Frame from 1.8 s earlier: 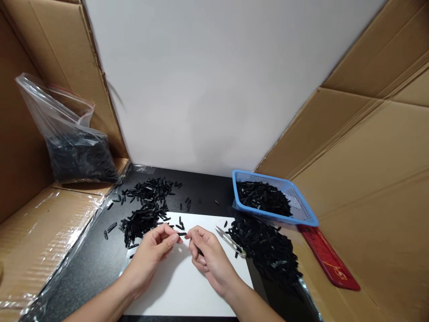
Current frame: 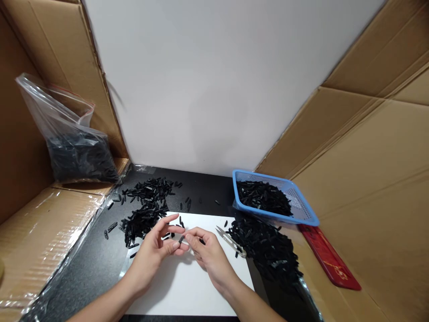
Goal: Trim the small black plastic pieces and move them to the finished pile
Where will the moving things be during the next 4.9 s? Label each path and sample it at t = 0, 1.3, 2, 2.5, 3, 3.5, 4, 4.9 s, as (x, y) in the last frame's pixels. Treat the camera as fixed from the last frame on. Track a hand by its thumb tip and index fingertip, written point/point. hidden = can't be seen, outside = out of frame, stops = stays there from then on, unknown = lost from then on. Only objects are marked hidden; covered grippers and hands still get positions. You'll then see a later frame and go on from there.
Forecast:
small black plastic piece: (182, 239) (185, 240) (214, 233) hidden hidden hidden hidden hidden
small black plastic piece: hidden (173, 240) (171, 236) (180, 239) (182, 241) (180, 241) (179, 245) (184, 243)
left hand: (182, 238)/(179, 216) (164, 238)/(173, 242) (172, 232)/(171, 231) (182, 238)/(180, 232) (186, 244)/(178, 238) (182, 242)/(176, 237) (182, 245)/(178, 246) (184, 244)/(176, 240)
right hand: (185, 233)/(183, 240) (188, 232)/(192, 243) (216, 229)/(216, 237) (235, 215)/(237, 225) (182, 240)/(184, 240) (187, 243)/(181, 245) (187, 245)/(183, 253) (204, 227)/(201, 230)

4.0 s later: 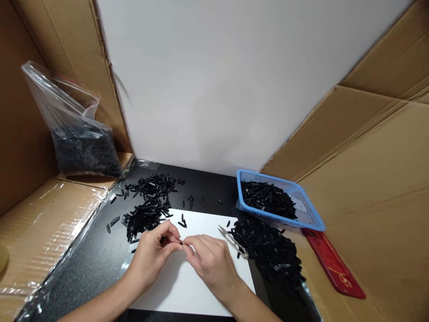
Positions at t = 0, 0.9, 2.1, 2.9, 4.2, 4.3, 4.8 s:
left hand: (184, 242)/(180, 243) (186, 242)/(178, 237) (187, 244)/(181, 248) (181, 237)/(174, 234) (178, 239)/(179, 242) (178, 242)/(180, 248) (179, 242)/(183, 245)
right hand: (189, 243)/(184, 250) (206, 226)/(204, 229) (189, 248)/(188, 252) (181, 282)/(173, 290) (190, 240)/(192, 251) (190, 240)/(191, 249) (187, 242)/(188, 251)

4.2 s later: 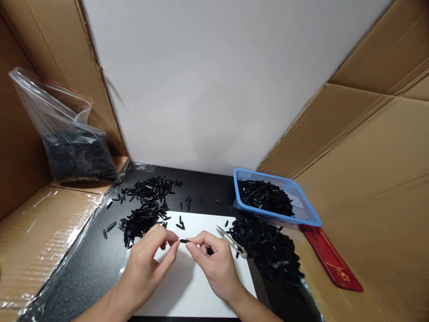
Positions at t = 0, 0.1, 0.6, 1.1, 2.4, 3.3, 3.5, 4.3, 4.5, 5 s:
small black plastic piece: hidden hidden hidden hidden hidden hidden hidden (169, 231) (174, 237) (189, 240)
left hand: (176, 242)/(177, 245) (176, 245)/(177, 251) (176, 245)/(181, 248) (169, 249)/(175, 260) (182, 234)/(181, 247) (184, 236)/(182, 252) (183, 239)/(184, 248) (175, 233)/(179, 215) (177, 234)/(179, 211) (179, 233)/(183, 227)
right hand: (188, 243)/(190, 254) (187, 243)/(189, 252) (184, 245)/(186, 254) (183, 247)/(186, 256) (188, 234)/(184, 237) (187, 237)/(181, 242) (186, 238)/(181, 240) (193, 233)/(188, 248) (195, 228)/(187, 236) (191, 231)/(199, 243)

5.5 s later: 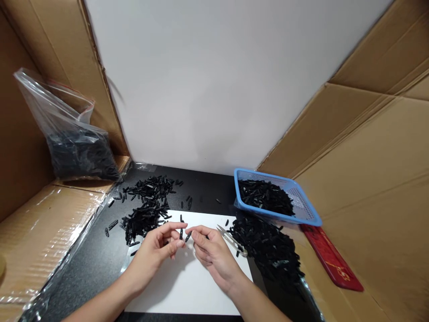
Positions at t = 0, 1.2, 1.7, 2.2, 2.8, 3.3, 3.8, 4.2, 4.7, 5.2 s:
small black plastic piece: (181, 234) (191, 237) (191, 237) hidden hidden hidden hidden hidden hidden hidden
small black plastic piece: hidden (174, 236) (178, 234) (183, 243) (189, 239) (184, 265) (184, 265) (184, 265) (185, 255) (185, 233)
small black plastic piece: (183, 223) (183, 223) (183, 223) hidden hidden (177, 240) (183, 234) (190, 236) (192, 237) (192, 232)
left hand: (185, 239)/(188, 227) (181, 235)/(177, 214) (184, 237)/(185, 228) (189, 248)/(185, 229) (180, 235)/(190, 238) (172, 229)/(175, 234) (185, 238)/(180, 230) (188, 245)/(186, 249) (179, 258)/(189, 256) (186, 237)/(181, 228)
right hand: (192, 231)/(187, 234) (193, 228)/(188, 233) (194, 228)/(189, 233) (185, 234)/(183, 240) (191, 231)/(188, 234) (195, 228)/(198, 239) (194, 224)/(193, 234) (193, 228)/(192, 234) (195, 230)/(193, 233) (196, 228)/(191, 227)

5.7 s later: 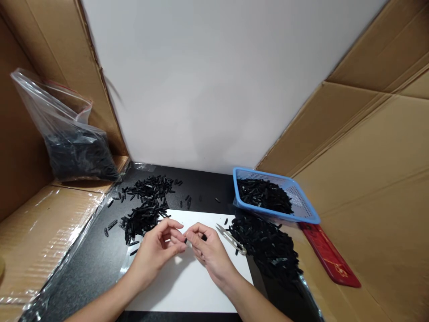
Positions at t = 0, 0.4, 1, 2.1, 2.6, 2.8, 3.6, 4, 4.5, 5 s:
small black plastic piece: hidden (179, 240) (182, 230) (191, 236) hidden hidden hidden hidden hidden hidden
small black plastic piece: hidden hidden hidden hidden (181, 231) (182, 231) (189, 234) (191, 235) hidden hidden
small black plastic piece: hidden hidden hidden hidden hidden hidden hidden (169, 226) (182, 235) (184, 238)
left hand: (186, 243)/(183, 230) (172, 236)/(178, 242) (183, 233)/(180, 228) (169, 231)/(171, 238) (183, 232)/(181, 227) (184, 232)/(180, 229) (159, 234)/(164, 239) (164, 227)/(166, 234) (186, 237)/(180, 230) (188, 242)/(178, 235)
right hand: (187, 230)/(187, 235) (192, 228)/(189, 232) (193, 223)/(188, 233) (193, 225)/(190, 231) (192, 223)/(192, 236) (192, 223)/(189, 233) (192, 227)/(188, 233) (193, 227)/(191, 234) (190, 226)/(187, 234) (186, 230)/(186, 239)

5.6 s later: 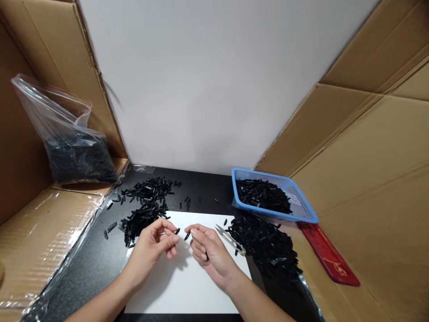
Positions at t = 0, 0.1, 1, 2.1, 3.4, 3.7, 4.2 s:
small black plastic piece: (177, 231) (177, 232) (185, 235) (188, 240) hidden hidden hidden
left hand: (182, 233)/(176, 233) (183, 236)/(176, 234) (169, 228)/(168, 220) (166, 231)/(171, 234) (151, 204)/(148, 212) (154, 207)/(151, 214) (163, 219)/(162, 214)
right hand: (191, 230)/(186, 232) (191, 230)/(186, 232) (188, 229)/(183, 235) (192, 233)/(184, 235) (256, 183)/(251, 180) (267, 180)/(260, 183) (164, 226)/(165, 233)

